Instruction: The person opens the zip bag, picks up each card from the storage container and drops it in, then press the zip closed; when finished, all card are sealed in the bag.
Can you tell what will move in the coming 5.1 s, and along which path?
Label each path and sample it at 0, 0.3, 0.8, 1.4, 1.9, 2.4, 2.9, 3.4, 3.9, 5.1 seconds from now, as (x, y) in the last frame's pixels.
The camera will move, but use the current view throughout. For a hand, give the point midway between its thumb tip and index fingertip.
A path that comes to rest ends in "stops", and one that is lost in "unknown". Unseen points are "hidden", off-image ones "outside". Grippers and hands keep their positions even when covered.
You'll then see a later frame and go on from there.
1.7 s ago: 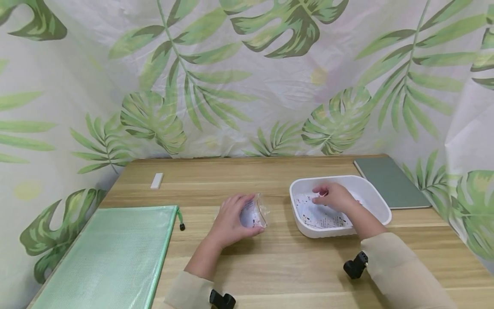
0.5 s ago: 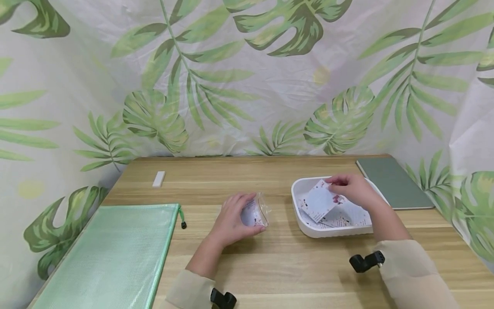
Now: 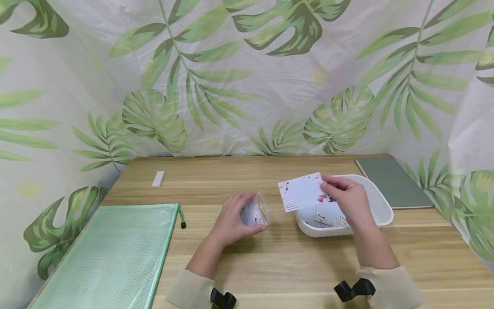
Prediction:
white floral card: (302, 191) (285, 200) (280, 205) (271, 207) (262, 211) (255, 213) (255, 214) (251, 214) (251, 214) hidden
right hand: (312, 180) (295, 188) (290, 193) (279, 195) (266, 201) (255, 205) (276, 190) (310, 187) (312, 200) (317, 194)

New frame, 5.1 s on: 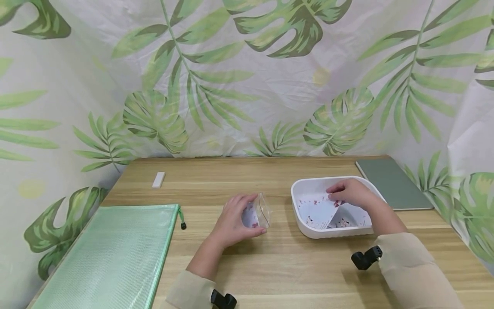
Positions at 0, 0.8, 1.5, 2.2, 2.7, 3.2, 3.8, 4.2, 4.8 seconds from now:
white floral card: (320, 211) (320, 195) (286, 202) (277, 209) (264, 212) (257, 214) (254, 215) stops
right hand: (317, 195) (323, 184) (297, 197) (284, 200) (270, 202) (258, 207) (259, 204) (289, 186) (316, 199)

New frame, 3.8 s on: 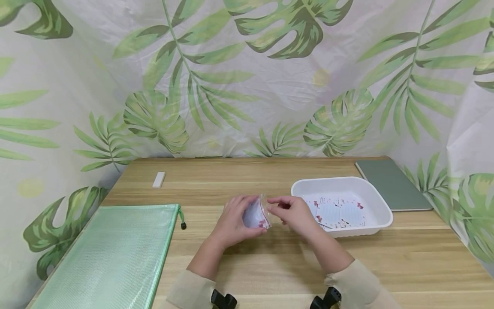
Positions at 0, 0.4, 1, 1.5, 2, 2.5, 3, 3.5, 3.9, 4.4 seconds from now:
white floral card: (333, 213) (333, 213) (333, 213) (333, 213) (330, 212) (324, 192) (307, 192) (285, 204) (283, 204) (271, 209)
right hand: (259, 204) (289, 186) (316, 200) (316, 205) (318, 197) (326, 181) (315, 182) (293, 194) (289, 193) (274, 197)

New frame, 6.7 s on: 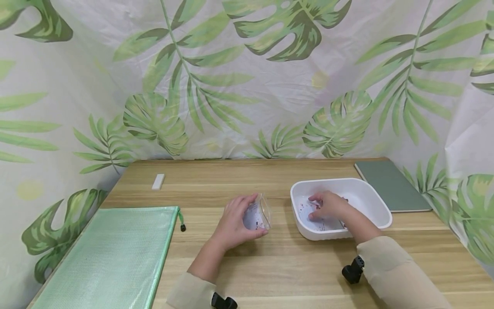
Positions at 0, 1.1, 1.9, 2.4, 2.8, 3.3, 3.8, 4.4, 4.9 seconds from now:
white floral card: (311, 212) (316, 211) (293, 198) (284, 206) (281, 205) (269, 210) (259, 214) (255, 215) (253, 216)
right hand: (298, 207) (310, 196) (303, 191) (294, 198) (290, 194) (275, 199) (262, 206) (255, 212) (274, 197)

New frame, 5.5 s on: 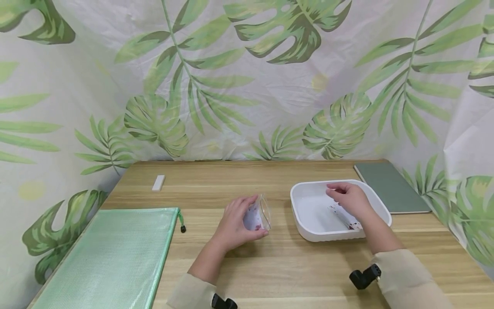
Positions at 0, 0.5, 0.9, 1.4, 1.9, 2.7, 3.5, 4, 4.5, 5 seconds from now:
white floral card: (347, 216) (348, 214) (348, 214) (344, 212) (340, 207) (308, 179) (283, 200) (281, 202) (268, 209) (259, 215)
right hand: (316, 188) (328, 200) (327, 203) (330, 199) (330, 188) (315, 173) (291, 194) (287, 196) (273, 205) (263, 212)

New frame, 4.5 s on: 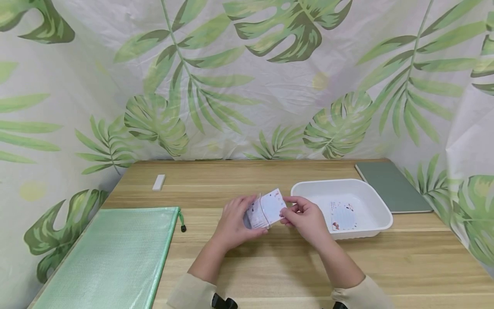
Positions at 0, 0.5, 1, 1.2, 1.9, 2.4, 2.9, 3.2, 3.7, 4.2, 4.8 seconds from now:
white floral card: (267, 209) (258, 214) (255, 216) (255, 216) (255, 215) (253, 215) (254, 215) (254, 215) (254, 215) (253, 215) hidden
white floral card: (343, 215) (343, 215) (343, 215) (343, 215) (343, 215) (343, 214) (341, 214) (334, 209) (312, 191) (288, 200) (278, 207)
right hand: (273, 205) (263, 211) (258, 214) (266, 207) (322, 196) (325, 210) (328, 200) (328, 193) (319, 180) (298, 189) (287, 193)

